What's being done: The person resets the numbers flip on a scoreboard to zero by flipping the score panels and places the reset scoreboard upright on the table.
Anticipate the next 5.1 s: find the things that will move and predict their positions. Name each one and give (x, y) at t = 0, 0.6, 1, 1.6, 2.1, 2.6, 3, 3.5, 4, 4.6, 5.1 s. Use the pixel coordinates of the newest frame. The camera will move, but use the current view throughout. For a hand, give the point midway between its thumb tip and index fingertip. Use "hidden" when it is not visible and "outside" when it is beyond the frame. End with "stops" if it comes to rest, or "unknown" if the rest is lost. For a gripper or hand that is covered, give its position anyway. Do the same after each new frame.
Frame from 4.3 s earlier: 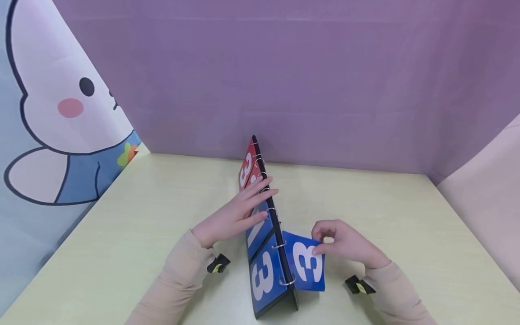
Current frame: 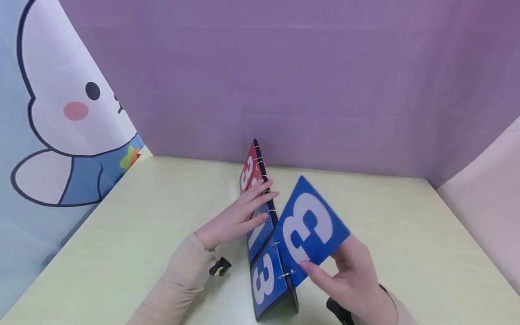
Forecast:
blue number card with 3 and 2: (310, 230) (229, 273) (234, 284) (235, 286) (260, 281) (265, 280) stops
blue number card with 2 and 1: hidden hidden hidden hidden hidden hidden hidden (301, 273) (312, 270) (319, 267) (327, 263)
right hand: (302, 242) (268, 281) (269, 282) (264, 288) (266, 288) (294, 234) (287, 258) (295, 261) (313, 258) (322, 250) (342, 248)

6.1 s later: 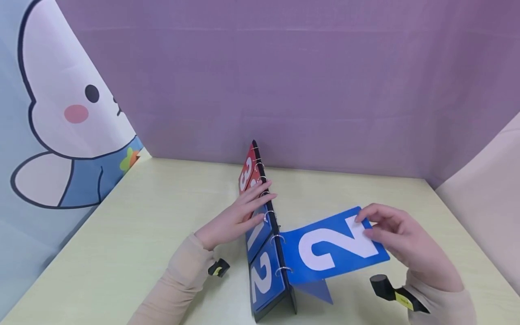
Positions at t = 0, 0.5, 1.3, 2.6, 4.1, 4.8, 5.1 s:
blue number card with 2 and 1: (335, 246) (331, 239) (310, 229) (240, 249) (243, 279) (267, 276) (269, 276)
right hand: (358, 228) (356, 223) (319, 228) (270, 270) (260, 304) (273, 270) (291, 240)

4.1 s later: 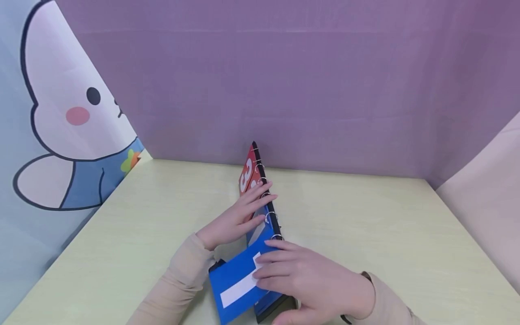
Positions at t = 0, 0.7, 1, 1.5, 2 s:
blue number card with 2 and 1: (243, 280) (267, 277) stops
right hand: (260, 305) (272, 272) (291, 241) (287, 260) (306, 264)

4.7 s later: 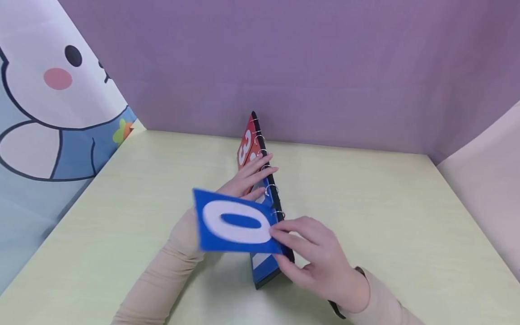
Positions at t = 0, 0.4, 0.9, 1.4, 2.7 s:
blue number card with 1 and 0: (237, 223) (232, 244) (238, 255) (266, 252) (268, 250)
right hand: (269, 244) (262, 252) (268, 263) (275, 271) (277, 194)

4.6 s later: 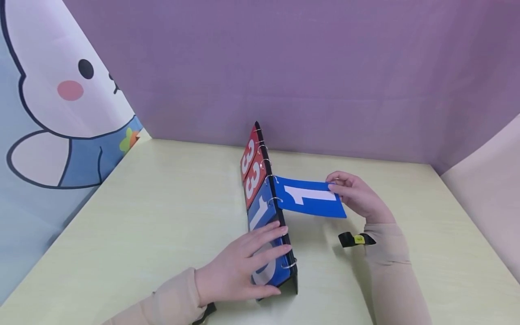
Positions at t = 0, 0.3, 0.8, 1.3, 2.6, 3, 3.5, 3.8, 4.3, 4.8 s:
blue number card with 1 and 0: (310, 197) (313, 193) (317, 185) (314, 174) (235, 207) (253, 209) (260, 211) stops
right hand: (326, 185) (338, 176) (345, 167) (344, 161) (266, 209) (267, 209) (270, 205) (282, 179) (283, 179) (287, 183)

